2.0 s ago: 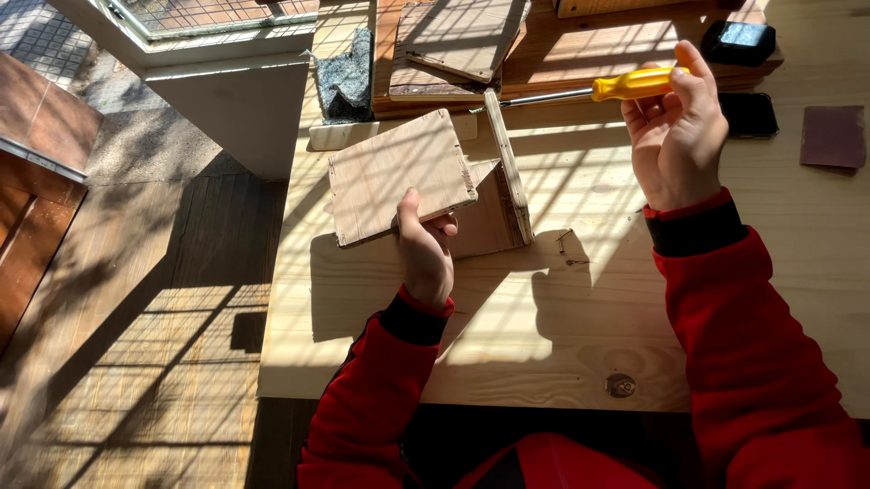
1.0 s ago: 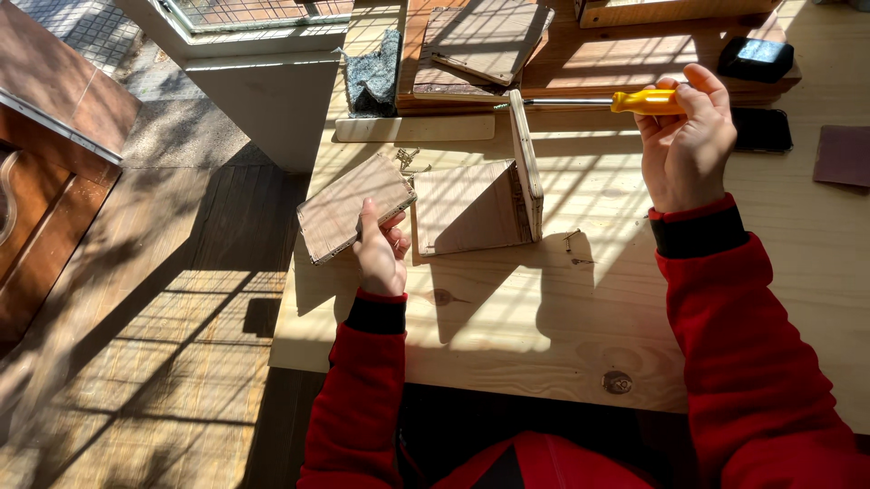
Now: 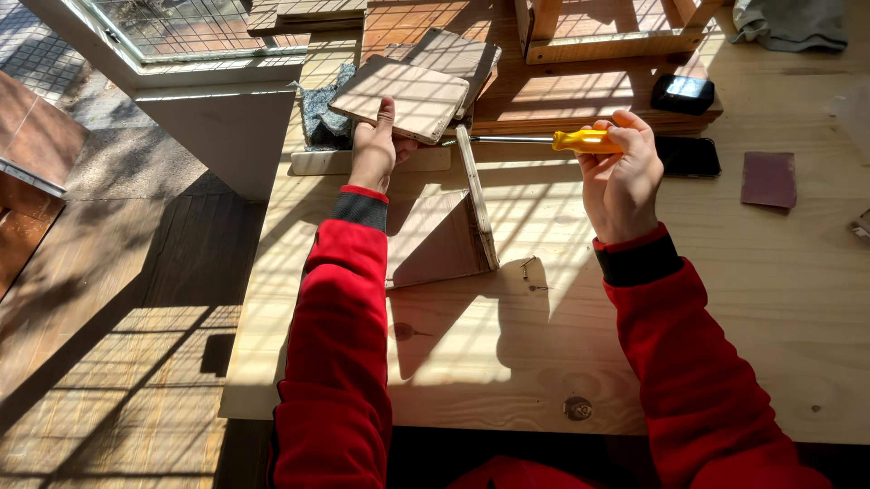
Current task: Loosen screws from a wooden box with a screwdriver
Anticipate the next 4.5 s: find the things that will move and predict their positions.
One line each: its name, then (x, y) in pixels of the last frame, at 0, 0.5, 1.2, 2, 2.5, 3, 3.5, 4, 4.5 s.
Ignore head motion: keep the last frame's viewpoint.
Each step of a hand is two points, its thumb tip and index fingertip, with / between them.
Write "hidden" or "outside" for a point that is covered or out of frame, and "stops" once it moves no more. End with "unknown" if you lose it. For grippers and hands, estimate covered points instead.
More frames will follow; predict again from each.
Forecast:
yellow-handled screwdriver: (564, 140) (569, 137) (586, 126) stops
flat plywood panel: (400, 98) (417, 86) stops
L-shaped partial wooden box: (454, 227) (454, 227) (474, 223) (476, 227) stops
small metal screw: (449, 143) (449, 143) (469, 136) (487, 140) stops
left hand: (389, 94)/(392, 126) (423, 121)/(428, 132) (463, 136)/(461, 134) (464, 142)/(482, 129) (463, 144)/(480, 130) stops
right hand: (613, 129)/(623, 113) (616, 137)/(631, 113) (631, 119)/(649, 91) (634, 108)/(640, 90) (637, 113)/(638, 95) (638, 123)/(653, 89) (658, 104)/(653, 87) (654, 104)/(650, 90) (645, 108)/(653, 92)

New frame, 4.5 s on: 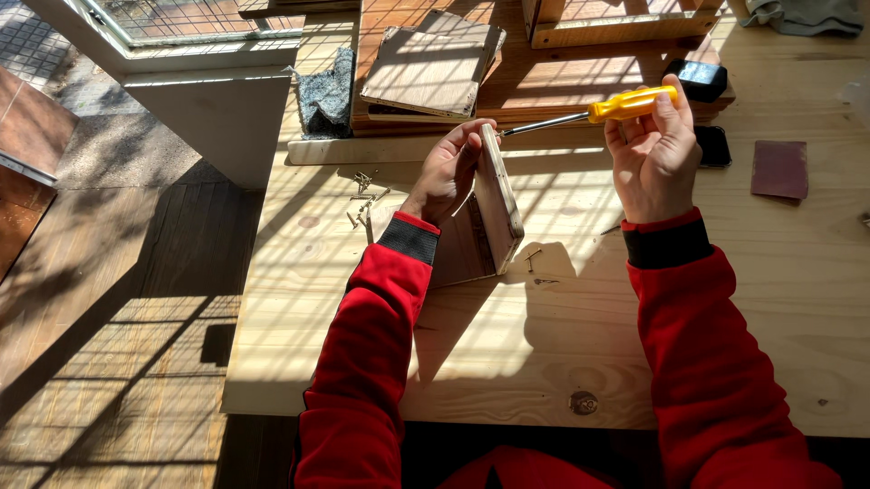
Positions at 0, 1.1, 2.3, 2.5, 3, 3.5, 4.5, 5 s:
right hand: (664, 94)/(671, 77) (681, 87)/(674, 79) (689, 85)/(678, 69) (676, 93)/(680, 71) (675, 102)/(678, 76) (686, 93)/(683, 75) (675, 96)/(683, 73) (674, 100)/(671, 81)

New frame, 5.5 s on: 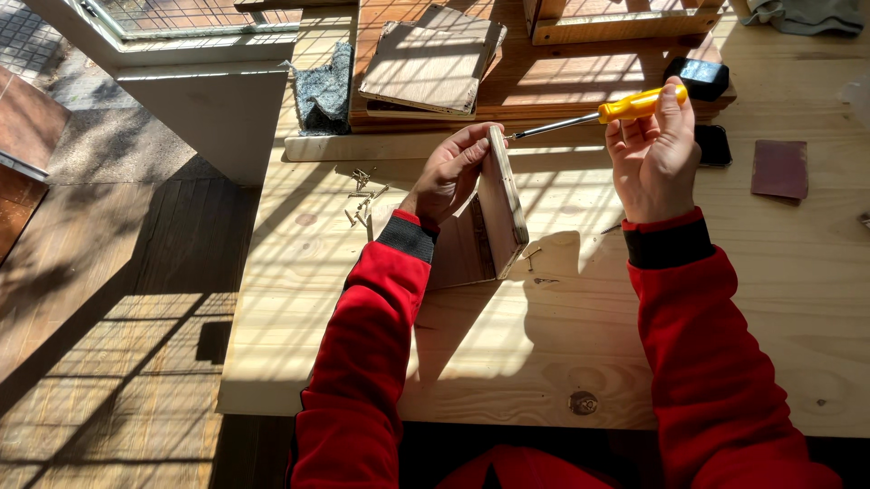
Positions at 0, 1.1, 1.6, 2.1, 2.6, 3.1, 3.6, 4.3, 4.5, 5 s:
yellow-handled screwdriver: (612, 111) (614, 106) (613, 107) (612, 110) (592, 143) (552, 157) (573, 151) (573, 165) stops
L-shaped partial wooden box: (484, 225) (482, 226) (482, 226) (480, 227) (482, 229) (486, 235) (485, 237) (488, 241) (495, 247) (495, 247)
small metal screw: (510, 137) (508, 136) (508, 139) (506, 140) (512, 143) (518, 151) (534, 135) (532, 151) (537, 154) (539, 155)
left hand: (485, 145)/(500, 126) (481, 142)/(497, 132) (480, 143)/(497, 132) (480, 143)/(497, 135) (484, 145)/(502, 133) (496, 152)/(515, 137) (485, 145)/(509, 124) (525, 148)/(528, 147) stops
right hand: (672, 86)/(669, 81) (674, 96)/(686, 68) (678, 87)/(686, 66) (671, 91)/(688, 72) (558, 133)/(564, 117) (526, 156)/(524, 145) (540, 142)/(533, 138) (539, 154)/(532, 163) (545, 156)/(539, 170) (549, 163)/(546, 178)

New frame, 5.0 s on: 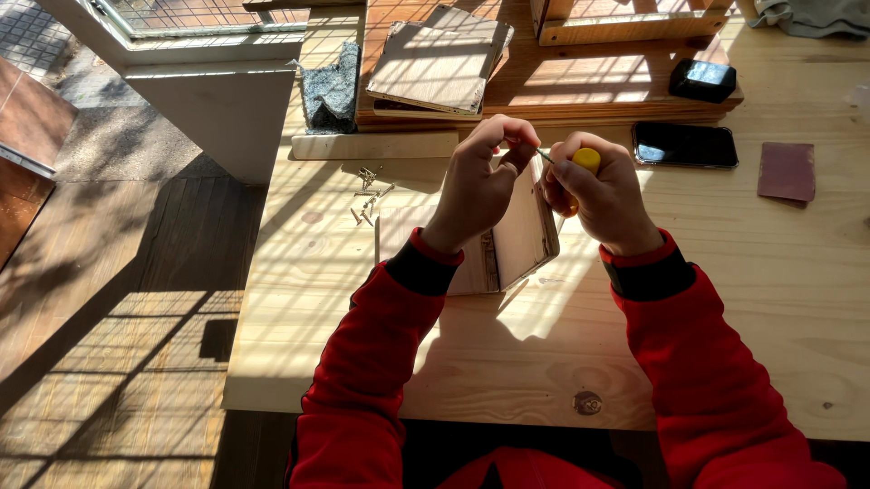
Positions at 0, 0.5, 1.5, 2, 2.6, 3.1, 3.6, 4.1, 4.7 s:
yellow-handled screwdriver: (583, 167) (602, 161) (592, 167) (600, 170) (602, 171) (604, 174) (595, 173) (595, 173) (602, 174)
small metal screw: (545, 155) (565, 151) (558, 150) (556, 158) (552, 156) (549, 163) (553, 158) stops
left hand: (535, 142)/(536, 147) (443, 90)/(457, 100) (553, 149)/(556, 137) (543, 156)/(557, 148) (545, 157)/(549, 149) (541, 160)/(548, 157) (542, 157)/(552, 156) (548, 153)/(553, 138) (543, 151)/(555, 139)
right hand: (555, 163)/(552, 178) (573, 163)/(573, 167) (555, 160)/(558, 157) (570, 164)/(561, 173) (550, 172)/(558, 161) (561, 167)/(553, 176) (553, 169)/(552, 166) (551, 169)/(558, 158) (560, 166)/(565, 165)

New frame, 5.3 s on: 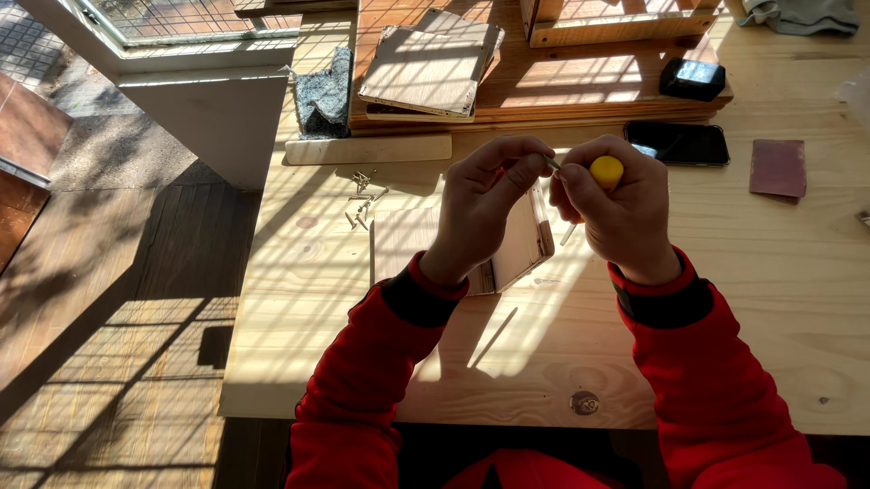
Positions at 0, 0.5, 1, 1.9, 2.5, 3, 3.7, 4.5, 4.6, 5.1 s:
yellow-handled screwdriver: (604, 175) (591, 189) (608, 176) (596, 183) (607, 177) (595, 178) (591, 181) (598, 178) (599, 180) (589, 187)
left hand: (540, 156)/(552, 149) (520, 151)/(521, 154) (539, 150)/(555, 141) (504, 137)/(511, 166) (533, 158)/(543, 154) (534, 155)/(534, 161) (511, 134)/(519, 154) (548, 159)/(551, 153) (545, 156)/(551, 150) (538, 160)/(548, 151)
right hand: (566, 167)/(559, 176) (548, 169)/(565, 172) (566, 160)/(568, 167) (558, 159)/(565, 162) (565, 156)/(569, 157) (562, 154)/(562, 155) (558, 153)/(559, 155) (561, 159)/(565, 161) (559, 157)/(564, 157) (554, 158)/(566, 163)

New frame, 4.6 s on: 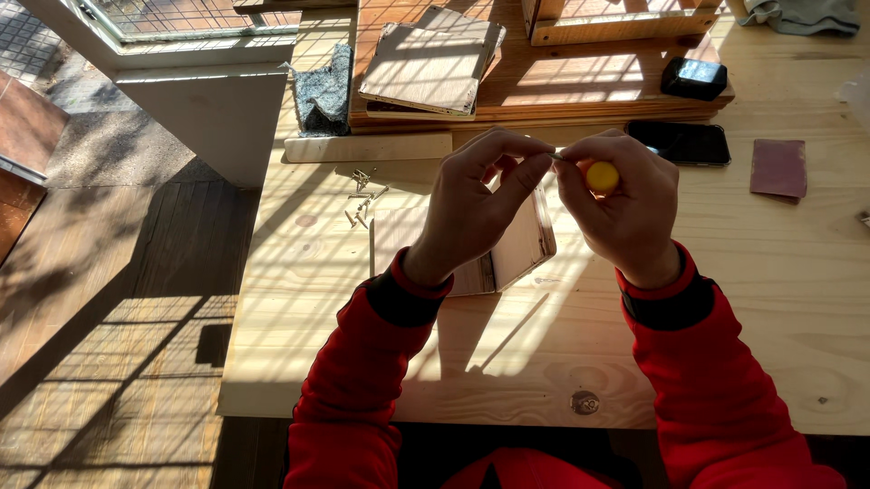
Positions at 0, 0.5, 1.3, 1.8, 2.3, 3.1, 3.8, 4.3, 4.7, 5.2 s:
yellow-handled screwdriver: (601, 179) (591, 186) (587, 183) (586, 190) (593, 191) (587, 192) (582, 196) (581, 195) (574, 184) (588, 180)
small metal screw: (555, 156) (552, 158) (547, 162) (545, 159) (549, 156) (553, 163) (550, 173) (541, 172) (537, 156) hidden
left hand: (548, 155)/(553, 149) (540, 159)/(550, 150) (525, 157)/(540, 151) (517, 152)/(534, 151) (493, 146)/(499, 147) (542, 164)/(549, 158) (538, 170)/(546, 165) (528, 167)/(534, 167) (535, 153)/(529, 164) (390, 170)/(376, 180)
right hand: (561, 156)/(566, 156) (556, 157)/(568, 162) (550, 161)/(560, 166) (554, 154)/(558, 164) (556, 156)/(563, 165) (552, 168)/(559, 170) (546, 174)/(551, 177) (545, 177)/(546, 183) (533, 169)/(542, 164) (550, 159)/(553, 159)

